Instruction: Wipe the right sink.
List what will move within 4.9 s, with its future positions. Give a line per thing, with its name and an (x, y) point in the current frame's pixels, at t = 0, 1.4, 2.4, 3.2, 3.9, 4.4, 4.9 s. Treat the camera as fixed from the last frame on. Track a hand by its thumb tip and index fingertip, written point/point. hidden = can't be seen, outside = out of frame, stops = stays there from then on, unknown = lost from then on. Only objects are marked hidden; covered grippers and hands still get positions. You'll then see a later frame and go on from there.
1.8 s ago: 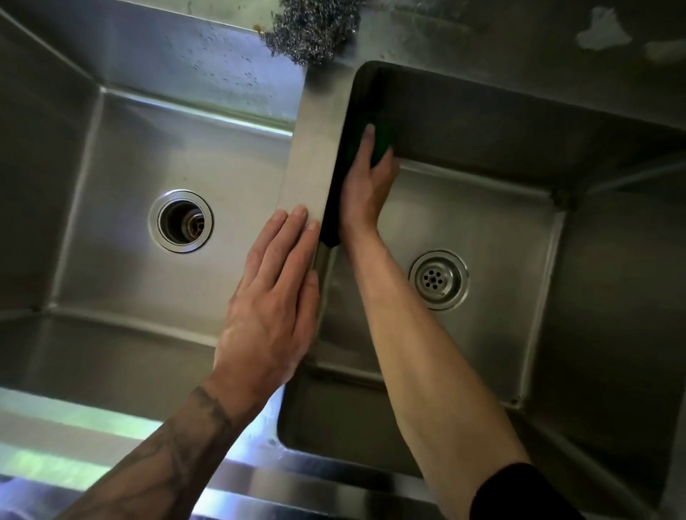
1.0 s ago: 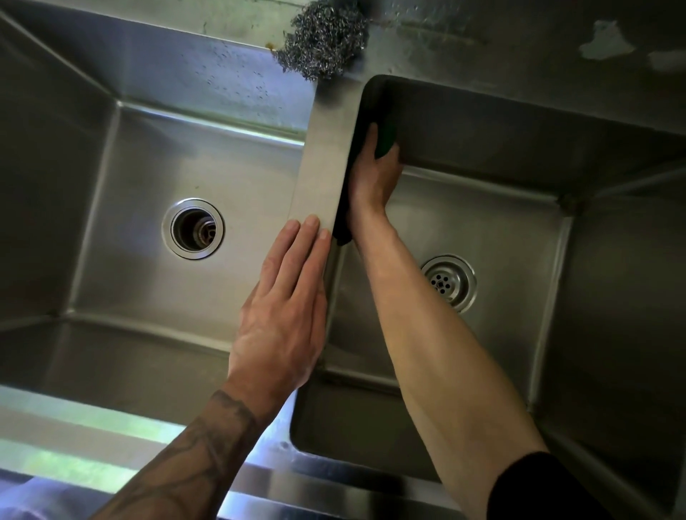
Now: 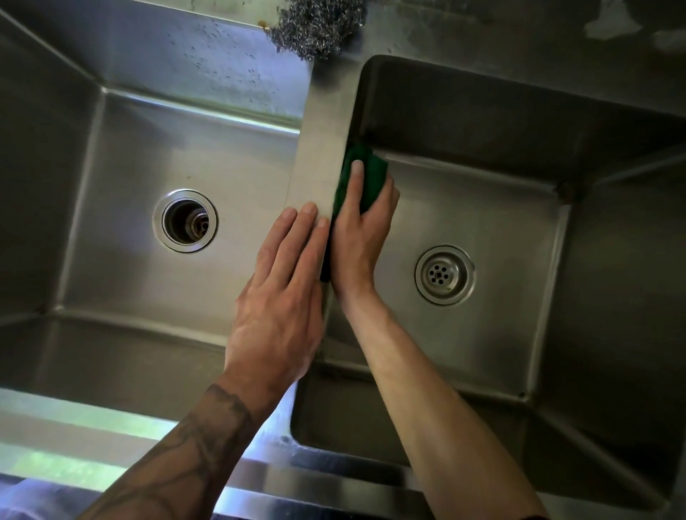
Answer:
dark green rag: (356, 193) (341, 236) (343, 259) (338, 272) (334, 291) (332, 305) (330, 311)
left hand: (309, 269)/(316, 219) (306, 268)/(313, 216) (312, 268)/(313, 220) (294, 293)/(299, 245) (295, 293)/(302, 245) (295, 294)/(301, 245) (301, 297)/(303, 244)
right hand: (352, 170)/(357, 167) (339, 215)/(342, 223) (336, 243)/(338, 237) (333, 258)/(334, 249) (327, 274)/(328, 270) (327, 287)/(330, 280) (323, 285)/(328, 290)

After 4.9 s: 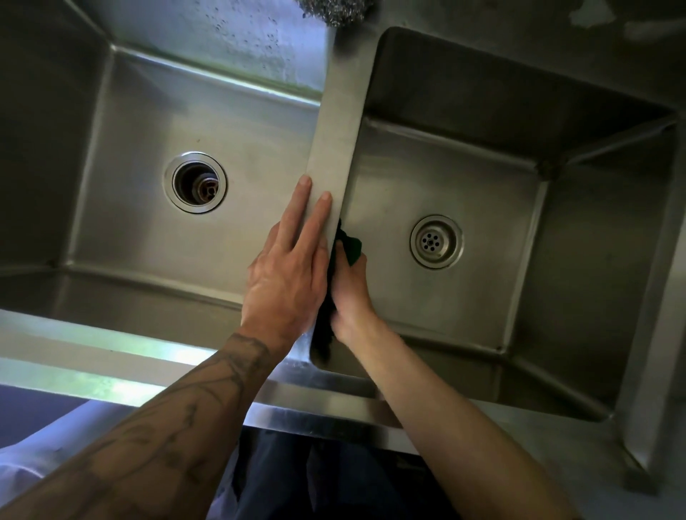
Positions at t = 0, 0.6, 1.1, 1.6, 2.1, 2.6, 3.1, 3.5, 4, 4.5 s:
dark green rag: (339, 263) (336, 266) (335, 329) (341, 330) (360, 337) (373, 344) (386, 352) (397, 354) (404, 355) (419, 347)
left hand: (324, 237)/(324, 194) (320, 235)/(323, 190) (320, 236)/(322, 195) (316, 349)/(289, 310) stops
right hand: (335, 238)/(336, 246) (330, 246)/(336, 252) (321, 324)/(326, 312) (325, 333)/(319, 323) (345, 331)/(344, 334) (364, 344)/(361, 337) (382, 356)/(374, 344) (398, 358)/(384, 346) (403, 360)/(391, 350) (412, 348)/(406, 342)

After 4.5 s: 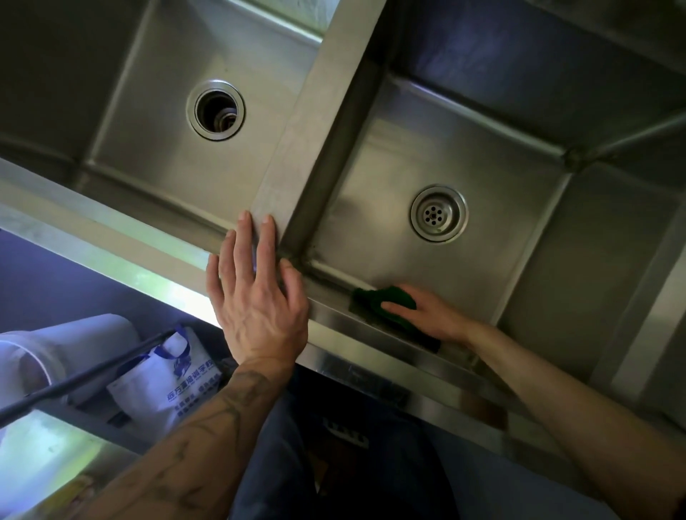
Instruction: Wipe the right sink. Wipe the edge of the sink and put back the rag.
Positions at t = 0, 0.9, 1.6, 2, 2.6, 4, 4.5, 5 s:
dark green rag: (391, 307) (432, 323) (454, 337) (476, 352) (421, 316) (525, 333) (531, 321) (525, 316)
left hand: (278, 260)/(255, 217) (279, 259)/(257, 216) (277, 261)/(257, 217) (280, 262)/(259, 218) (288, 267)/(266, 227) (535, 323)/(507, 322) (543, 315)/(513, 314) (531, 307)/(498, 310)
right hand: (383, 305)/(380, 300) (421, 320)/(423, 318) (439, 331)/(447, 332) (461, 345)/(463, 346) (410, 307)/(418, 302) outside stops

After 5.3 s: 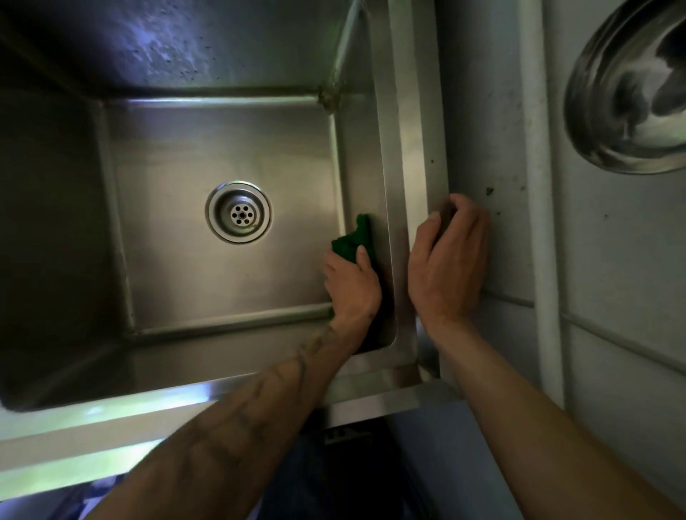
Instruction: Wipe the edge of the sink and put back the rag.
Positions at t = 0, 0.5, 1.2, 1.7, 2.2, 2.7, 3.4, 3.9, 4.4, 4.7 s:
dark green rag: (355, 251) (350, 234) (354, 219) (349, 194) (356, 156) (354, 144) (353, 114) (341, 100) (333, 122) (352, 54)
left hand: (359, 247)/(344, 254) (356, 228)/(343, 235) (358, 219)/(346, 218) (353, 191)/(342, 194) (358, 156)/(347, 156) (359, 149)/(346, 148) (357, 120)/(345, 114) (344, 99)/(332, 106) (335, 96)/(319, 100) (350, 66)/(340, 67)

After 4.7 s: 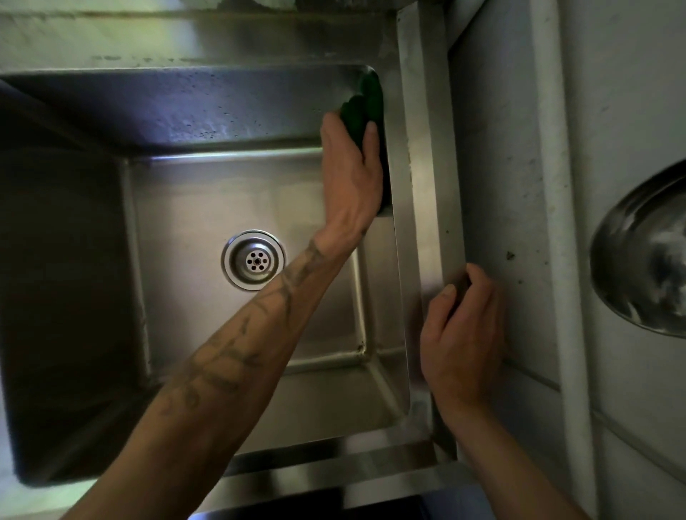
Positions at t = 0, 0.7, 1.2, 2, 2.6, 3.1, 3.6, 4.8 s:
dark green rag: (364, 120) (359, 256) (372, 258) (408, 85) (415, 133) (426, 235) (440, 328) (376, 458)
left hand: (363, 132)/(352, 130) (361, 263)/(351, 253) (374, 252)/(366, 252) (465, 81)/(448, 31) (480, 144)/(459, 100) (482, 258)/(472, 216) (483, 361)/(476, 321) (258, 452)/(256, 394)
right hand: (451, 287)/(462, 269) (452, 287)/(463, 269) (452, 289)/(465, 271) (450, 287)/(464, 269) (456, 351)/(483, 334) (464, 398)/(485, 384) (478, 423)/(489, 406) (377, 473)/(410, 466)

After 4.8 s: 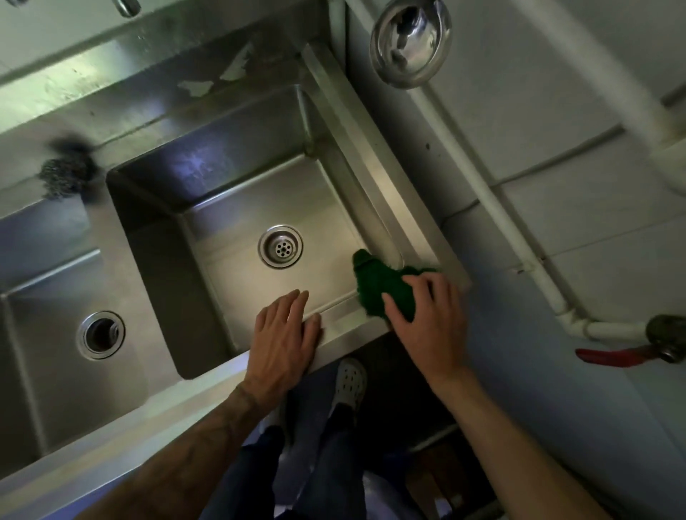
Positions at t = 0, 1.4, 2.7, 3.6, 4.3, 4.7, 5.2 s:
dark green rag: (388, 287) (335, 312) (151, 380) (126, 308) (90, 229) (86, 223) (86, 217)
left hand: (314, 315)/(304, 296) (245, 351)/(245, 333) (101, 418)/(108, 398) (84, 435)/(87, 418) stops
right hand: (392, 295)/(412, 284) (323, 317)/(344, 300) (141, 398)/(158, 383) (118, 330)/(131, 306) (86, 250)/(103, 233) (84, 248)/(100, 228) (81, 241)/(99, 220)

